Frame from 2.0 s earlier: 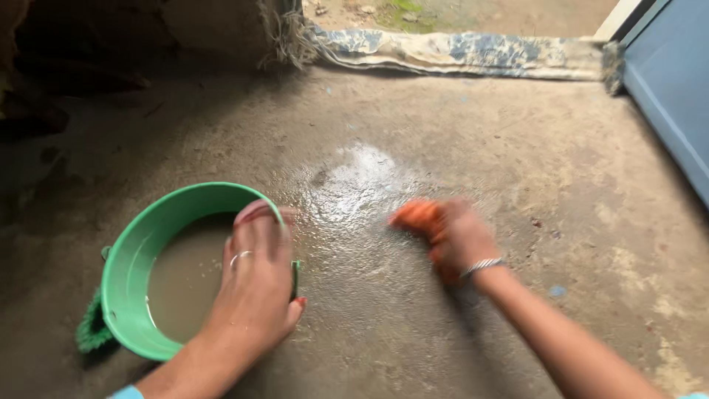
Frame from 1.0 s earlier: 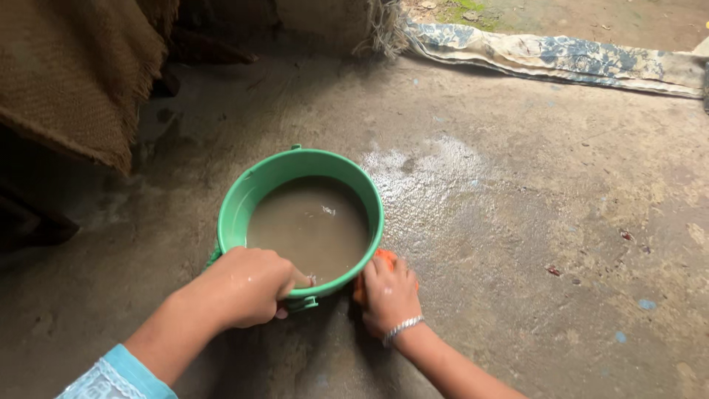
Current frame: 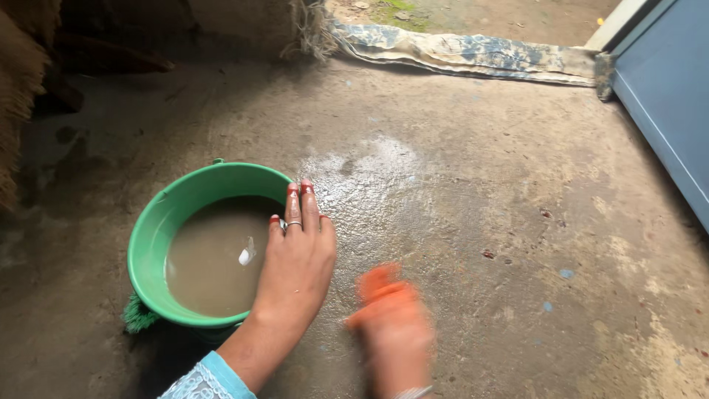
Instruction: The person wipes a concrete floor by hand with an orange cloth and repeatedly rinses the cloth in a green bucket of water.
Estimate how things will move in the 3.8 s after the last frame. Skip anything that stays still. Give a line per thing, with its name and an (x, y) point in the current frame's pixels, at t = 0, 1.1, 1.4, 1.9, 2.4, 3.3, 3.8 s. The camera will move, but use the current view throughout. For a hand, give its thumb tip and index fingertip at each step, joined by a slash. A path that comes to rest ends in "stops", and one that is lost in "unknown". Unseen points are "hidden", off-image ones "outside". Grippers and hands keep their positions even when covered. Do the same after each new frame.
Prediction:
orange cloth: (382, 297) (299, 384) (499, 295) (361, 359) (591, 330) (570, 321) (353, 361)
left hand: (318, 238)/(312, 213) (308, 247)/(310, 226) (300, 240)/(304, 236) (309, 238)/(303, 238) (318, 261)/(305, 240) (325, 275)/(330, 244) (320, 266)/(329, 230)
right hand: (359, 333)/(363, 320) (268, 378)/(280, 346) (489, 317)/(489, 309) (348, 353)/(361, 329) (579, 360)/(583, 332) (574, 354)/(573, 317) (328, 391)/(335, 378)

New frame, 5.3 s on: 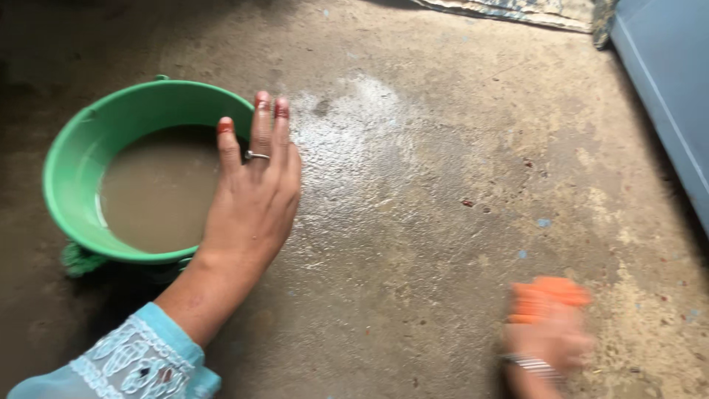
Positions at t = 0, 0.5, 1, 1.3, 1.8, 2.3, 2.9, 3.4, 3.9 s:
orange cloth: (546, 300) (418, 260) (427, 268) (381, 285) (459, 278) (585, 290) (397, 284) (617, 317) (468, 293)
left hand: (284, 173)/(281, 136) (281, 185)/(274, 161) (290, 185)/(286, 154) (308, 280)/(325, 244) (324, 295)/(350, 257) (322, 301)/(355, 262) (334, 296)/(356, 262) (316, 300)/(340, 263) (317, 297)/(342, 254)
right hand: (529, 304)/(546, 297) (411, 289)/(412, 283) (417, 290)/(419, 289) (388, 311)/(387, 301) (442, 301)/(440, 277) (582, 308)/(595, 294) (387, 304)/(389, 296) (586, 325)/(623, 314) (483, 319)/(475, 301)

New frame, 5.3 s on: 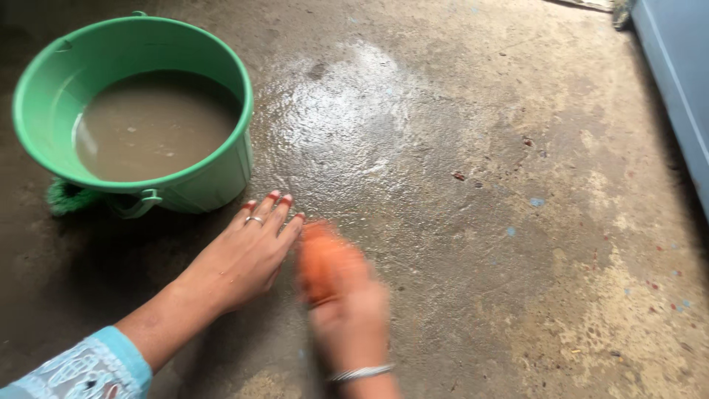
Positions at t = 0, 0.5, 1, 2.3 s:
orange cloth: (328, 264) (508, 209) (196, 312) (460, 235)
left hand: (275, 253)/(297, 210) (210, 259)/(235, 221) (189, 250)/(213, 210) (209, 242)/(232, 211)
right hand: (335, 294)/(335, 265) (485, 226)/(509, 203) (244, 338)/(200, 296) (430, 265)/(478, 233)

